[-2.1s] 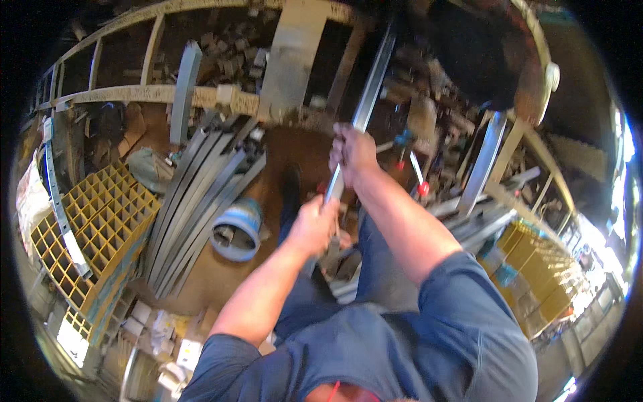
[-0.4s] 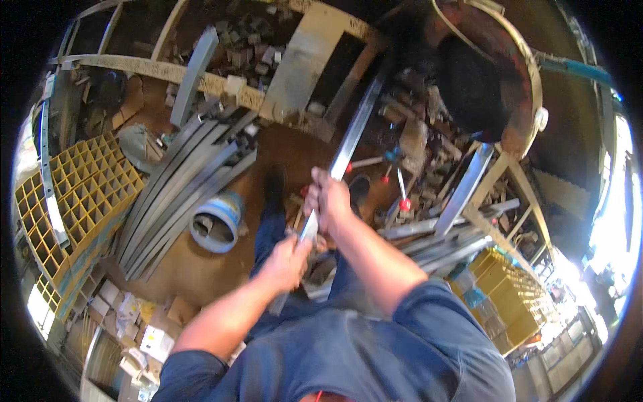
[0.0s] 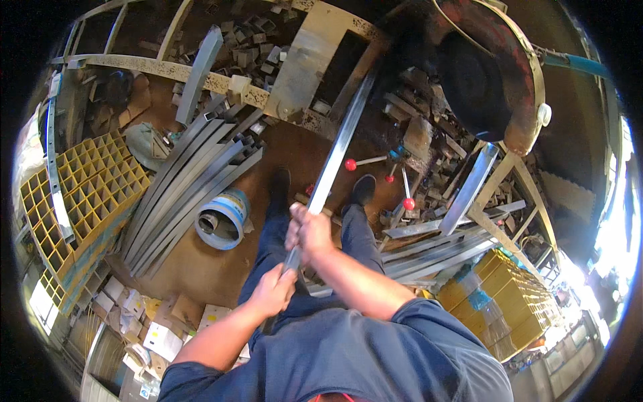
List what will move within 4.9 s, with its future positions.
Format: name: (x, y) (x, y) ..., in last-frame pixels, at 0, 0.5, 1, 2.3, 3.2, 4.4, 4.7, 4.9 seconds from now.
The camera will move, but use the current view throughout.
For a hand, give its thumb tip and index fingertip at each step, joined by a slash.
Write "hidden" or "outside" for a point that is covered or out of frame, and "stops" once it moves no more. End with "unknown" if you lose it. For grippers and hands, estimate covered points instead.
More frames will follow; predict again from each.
long silver square metal tube: (321, 191) (348, 149) (331, 175) (320, 198) (322, 203) (325, 194) (333, 178) (326, 179)
left hand: (297, 264)/(296, 274) (325, 218)/(327, 224) (306, 241)/(305, 254) (298, 260)/(299, 270) (303, 259)/(308, 266) (294, 261)/(296, 271) (303, 247)/(302, 255) (302, 247)/(301, 255)
right hand: (298, 199)/(300, 212) (326, 159)/(325, 173) (306, 182)/(310, 197) (294, 214)/(296, 226) (299, 216)/(302, 227) (298, 206)/(299, 216) (306, 193)/(306, 203) (302, 196)/(303, 206)

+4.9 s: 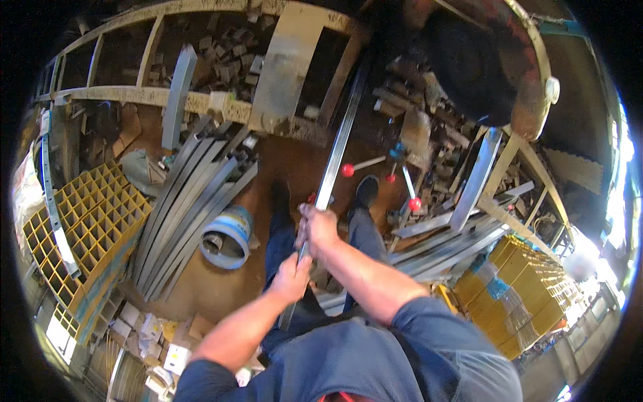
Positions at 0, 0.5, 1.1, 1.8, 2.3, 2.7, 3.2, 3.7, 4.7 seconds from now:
long silver square metal tube: (325, 189) (324, 200) (329, 187) (333, 176) (325, 184) (323, 180) (334, 183) (335, 179) (334, 193)
left hand: (307, 262)/(307, 270) (309, 262)/(309, 268) (310, 263)/(311, 272) (313, 244)/(313, 256) (306, 247)/(307, 260) (305, 235)/(306, 243) (312, 242)/(313, 256) (318, 222)/(322, 238) (319, 241)/(324, 254)
right hand: (302, 209)/(304, 220) (301, 214)/(303, 224) (305, 209)/(307, 220) (306, 191)/(311, 204) (298, 198)/(304, 214) (299, 187)/(304, 202) (305, 200)/(309, 214) (313, 182)/(315, 192) (311, 198)/(317, 212)

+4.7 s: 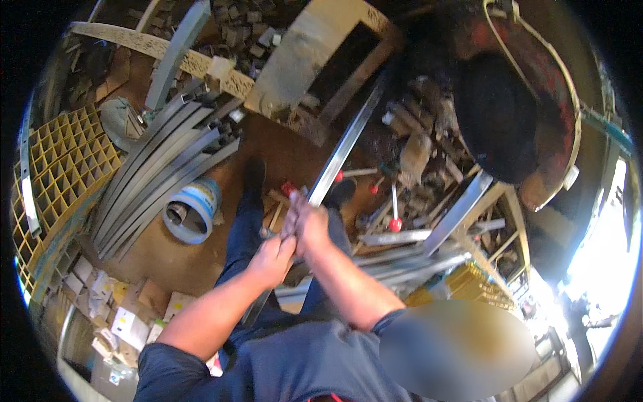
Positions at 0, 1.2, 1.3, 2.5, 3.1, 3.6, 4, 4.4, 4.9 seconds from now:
long silver square metal tube: (318, 195) (318, 179) (318, 188) (306, 180) (315, 183) (311, 184) (318, 186) (314, 167) (325, 149)
left hand: (292, 241)/(293, 254) (287, 228)/(288, 241) (290, 236)/(291, 249) (275, 238)/(277, 248) (284, 233)/(287, 249) (282, 230)/(283, 243) (290, 247)/(288, 231) (285, 218)/(283, 219) (280, 238)/(269, 235)
right hand: (293, 196)/(296, 213) (290, 189)/(289, 203) (293, 193)/(293, 205) (277, 193)/(279, 207) (285, 192)/(287, 204) (285, 191)/(281, 200) (291, 195)/(292, 205) (289, 175)/(289, 184) (294, 164)/(292, 176)

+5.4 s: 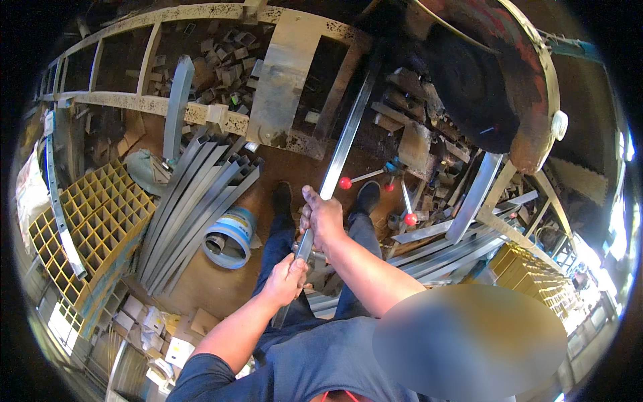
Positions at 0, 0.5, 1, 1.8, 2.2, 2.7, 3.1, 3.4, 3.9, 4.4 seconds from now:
long silver square metal tube: (330, 183) (338, 183) (332, 189) (335, 197) (332, 192) (337, 189) (331, 199) (335, 190) (333, 172) (338, 179)
left hand: (302, 259)/(305, 270) (317, 246)/(322, 262) (322, 247)/(322, 258) (318, 240)/(317, 243) (320, 238)/(321, 244) (322, 233)/(327, 239) (311, 243)/(311, 244) (315, 235)/(317, 243) (313, 213)/(315, 222) (317, 227)/(320, 231)
right hand: (305, 185)/(309, 200) (317, 177)/(319, 190) (313, 194)/(317, 207) (312, 195)/(316, 208) (312, 192)/(313, 202) (320, 194)/(317, 200) (307, 204)/(309, 216) (311, 197)/(313, 206) (311, 178)/(310, 183) (315, 188)/(317, 197)

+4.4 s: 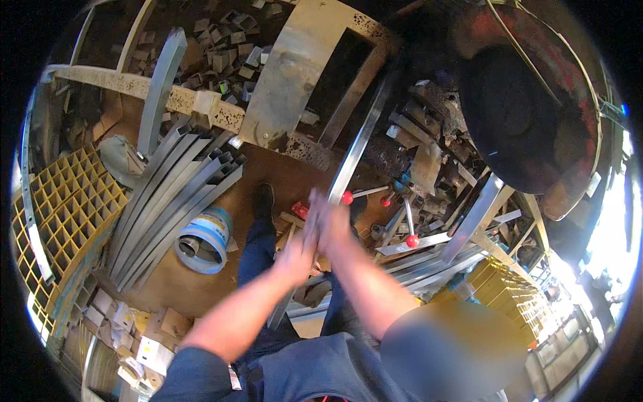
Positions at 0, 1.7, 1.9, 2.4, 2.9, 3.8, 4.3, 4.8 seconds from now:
long silver square metal tube: (337, 191) (344, 200) (340, 202) (315, 224) (315, 231) (316, 227) stops
left hand: (311, 242)/(311, 245) (323, 248)/(325, 245) (309, 278)/(312, 285) (294, 275)/(295, 286) (298, 273)/(301, 285) (300, 272)/(300, 283) (300, 272)/(301, 283) (301, 273)/(307, 278)
right hand: (311, 199)/(312, 209) (319, 202)/(318, 219) (314, 207)/(313, 219) (444, 221)/(426, 265) (440, 224)/(422, 273) (426, 228)/(416, 258) (417, 214)/(412, 244) (425, 203)/(426, 230)

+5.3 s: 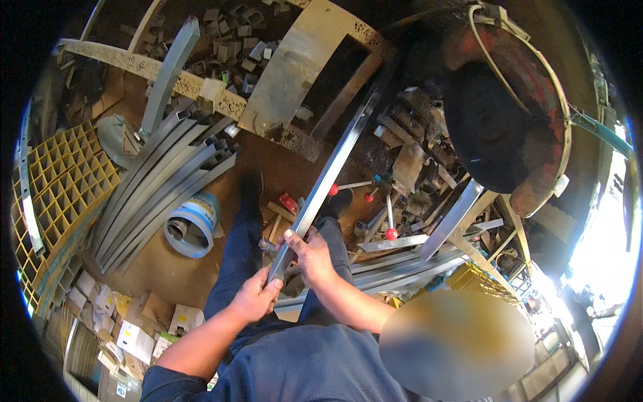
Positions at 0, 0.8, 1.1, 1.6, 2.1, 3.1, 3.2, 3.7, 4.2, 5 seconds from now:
long silver square metal tube: (316, 197) (334, 176) (331, 166) (311, 208) (309, 210) (310, 192) (311, 191) (310, 198) (335, 158) (337, 165)
left hand: (281, 283)/(282, 273) (301, 245)/(298, 248) (304, 226)/(302, 229) (284, 266)/(281, 268) (280, 269)/(279, 271) (276, 260)/(279, 271) (282, 257)/(281, 261) (280, 254)/(282, 263) (305, 214)/(307, 216) (314, 218)/(312, 223)
right hand: (290, 228)/(291, 228) (316, 168)/(316, 187) (315, 153)/(315, 173) (281, 219)/(281, 229) (281, 225)/(283, 237) (273, 227)/(277, 237) (276, 218)/(278, 228) (279, 219)/(282, 229) (307, 179)/(305, 190) (314, 176)/(315, 190)

